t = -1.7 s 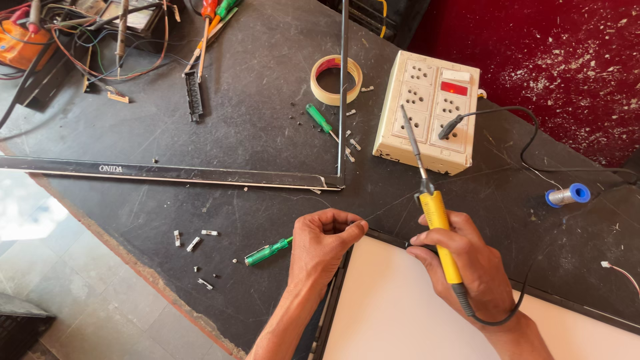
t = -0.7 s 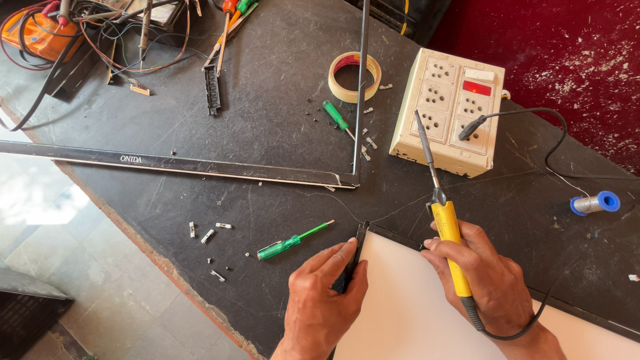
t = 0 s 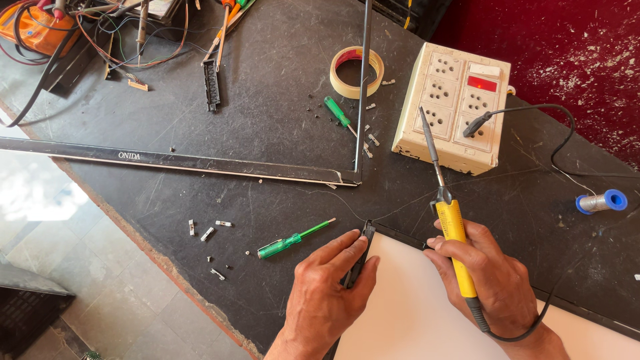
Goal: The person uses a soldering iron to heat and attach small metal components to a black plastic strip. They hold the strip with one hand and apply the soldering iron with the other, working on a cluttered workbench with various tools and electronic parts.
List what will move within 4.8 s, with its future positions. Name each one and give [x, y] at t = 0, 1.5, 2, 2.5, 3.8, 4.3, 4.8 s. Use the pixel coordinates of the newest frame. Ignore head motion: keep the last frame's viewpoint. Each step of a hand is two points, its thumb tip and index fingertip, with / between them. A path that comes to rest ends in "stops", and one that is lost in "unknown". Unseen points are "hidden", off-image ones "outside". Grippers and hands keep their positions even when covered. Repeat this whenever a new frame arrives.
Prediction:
yellow soldering iron: [452, 226] [459, 226] [467, 215] [464, 221] stops
black plastic strip: [352, 277] [350, 293] [351, 293] [353, 289] [353, 287] [354, 286] [359, 284]
left hand: [375, 261]/[364, 238] [374, 228]/[377, 220] [373, 230]/[376, 220] [376, 232]/[380, 224] [378, 245]/[369, 226] [373, 241]/[370, 226] [373, 243]/[372, 228]
right hand: [426, 256]/[447, 234] [425, 254]/[454, 232] [431, 249]/[463, 225] [427, 253]/[452, 228] [427, 254]/[456, 234] [431, 256]/[451, 243] [431, 255]/[456, 239]

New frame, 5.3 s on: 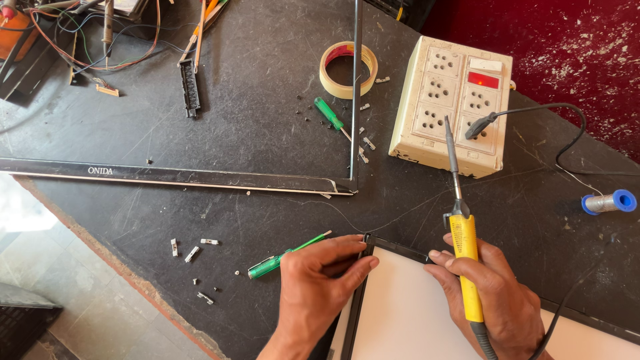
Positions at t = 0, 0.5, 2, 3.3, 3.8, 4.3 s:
black plastic strip: [356, 305] [347, 324] [346, 316] [350, 308] stops
left hand: [373, 263]/[364, 244] [369, 268]/[364, 242] [366, 268]/[370, 250] [365, 295]/[365, 258] [364, 291]/[370, 262] [366, 290]/[370, 262]

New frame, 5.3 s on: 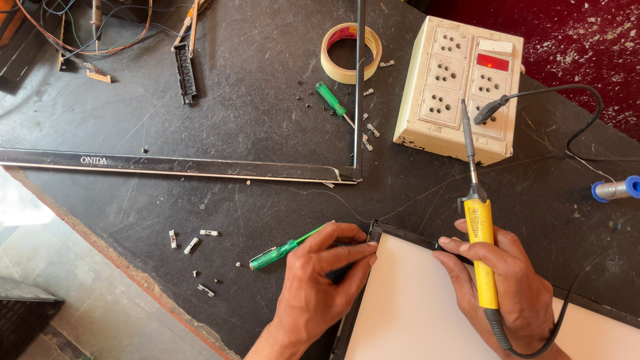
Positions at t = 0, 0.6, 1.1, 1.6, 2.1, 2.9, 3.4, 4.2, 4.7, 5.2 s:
yellow soldering iron: [480, 226] [482, 226] [486, 224] [485, 226] [492, 226] [428, 241] [429, 233] [422, 232] [421, 232] [432, 232]
black plastic strip: [353, 305] [356, 296] [357, 296] [357, 296] [358, 299] [343, 323] [345, 311] [351, 300] stops
left hand: [371, 260]/[374, 242] [374, 251]/[369, 210] [374, 250]/[378, 223] [372, 249]/[379, 236] [373, 249]/[380, 232] [366, 252]/[373, 235] [367, 252]/[365, 228] [370, 253]/[383, 227] [370, 253]/[383, 229] [371, 252]/[363, 223]
right hand: [437, 260]/[452, 247] [437, 256]/[479, 233] [441, 259]/[474, 240] [438, 258]/[482, 234] [437, 265]/[485, 236] [352, 329]/[416, 263] [350, 323]/[417, 252] [352, 326]/[414, 247] [353, 324]/[413, 246] [355, 325]/[421, 255]

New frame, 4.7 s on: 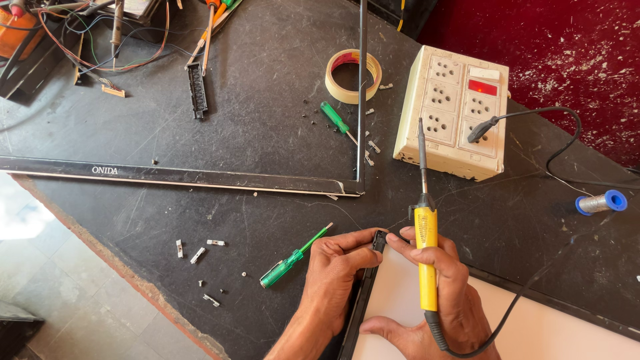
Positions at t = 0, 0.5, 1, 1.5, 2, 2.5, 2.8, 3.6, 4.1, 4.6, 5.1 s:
yellow soldering iron: [426, 233] [437, 233] [432, 233] [431, 233] [432, 233] [432, 235] [438, 235] [451, 219] [453, 215] [446, 218] [442, 222]
black plastic strip: [362, 298] [361, 299] [363, 303] [362, 301] [361, 298] [363, 297] [364, 296] [371, 294] [371, 295] [370, 274] [367, 277]
left hand: [377, 255]/[388, 233] [378, 254]/[370, 227] [378, 254]/[386, 241] [378, 253]/[381, 244] [378, 249]/[369, 223] [379, 253]/[388, 230] [380, 257]/[387, 229] [387, 258]/[391, 228] [387, 254]/[379, 238] [395, 268]/[374, 234] [390, 266]/[378, 237]
right hand: [363, 323]/[419, 245] [365, 324]/[428, 253] [367, 325]/[425, 251] [365, 326]/[423, 246] [364, 325]/[425, 245] [367, 325]/[429, 250] [375, 320]/[433, 252] [409, 255]/[444, 234] [409, 252]/[442, 225] [409, 255]/[441, 229] [406, 256]/[432, 230]

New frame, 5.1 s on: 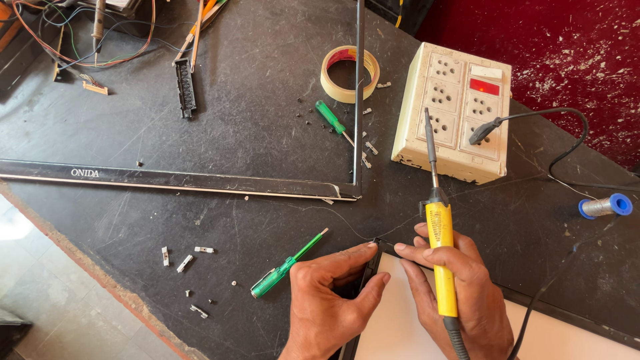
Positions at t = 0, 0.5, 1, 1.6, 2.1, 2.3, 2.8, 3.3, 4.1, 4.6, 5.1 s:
black plastic strip: [362, 288] [359, 312] [358, 311] [360, 306] [363, 287] [364, 282] [352, 301] [348, 288] [329, 293] [328, 294] [339, 299]
left hand: [386, 276]/[374, 245] [388, 270]/[378, 242] [376, 277]/[369, 233] [379, 273]/[375, 236] [385, 290]/[363, 223] [385, 289]/[372, 236] [363, 295]/[360, 265] [343, 291]/[357, 276] [314, 284]/[355, 275] [316, 284]/[356, 274] [329, 288]/[363, 279]
right hand: [402, 265]/[430, 240] [401, 265]/[427, 242] [401, 269]/[428, 241] [399, 268]/[405, 253] [400, 265]/[409, 252] [401, 266]/[409, 254] [400, 264]/[412, 258] [405, 264]/[415, 251] [407, 262]/[430, 244] [407, 260]/[429, 245] [405, 267]/[408, 253]

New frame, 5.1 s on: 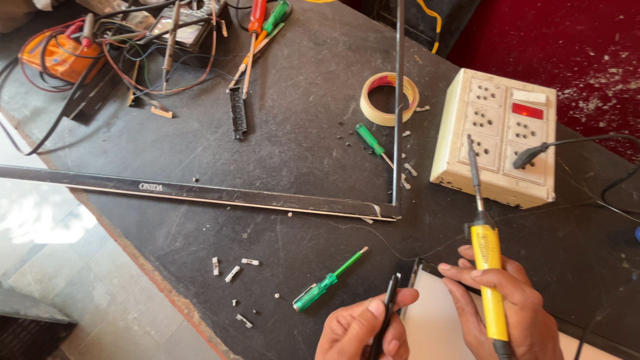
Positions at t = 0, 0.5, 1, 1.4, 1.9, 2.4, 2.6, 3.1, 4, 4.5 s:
yellow soldering iron: [487, 253] [487, 254] [486, 257] [489, 264] [567, 304] [624, 351] outside outside outside outside
black plastic strip: [384, 317] [400, 323] [382, 353] outside outside outside outside outside outside outside
left hand: [374, 305]/[408, 298] [391, 310]/[419, 306] [383, 306]/[419, 307] [391, 317]/[429, 320] [423, 357]/outside outside outside outside outside outside
right hand: [449, 288]/[453, 274] [447, 287]/[462, 276] [446, 293]/[467, 273] [442, 293]/[489, 282] [498, 331]/[574, 310] outside outside outside outside outside

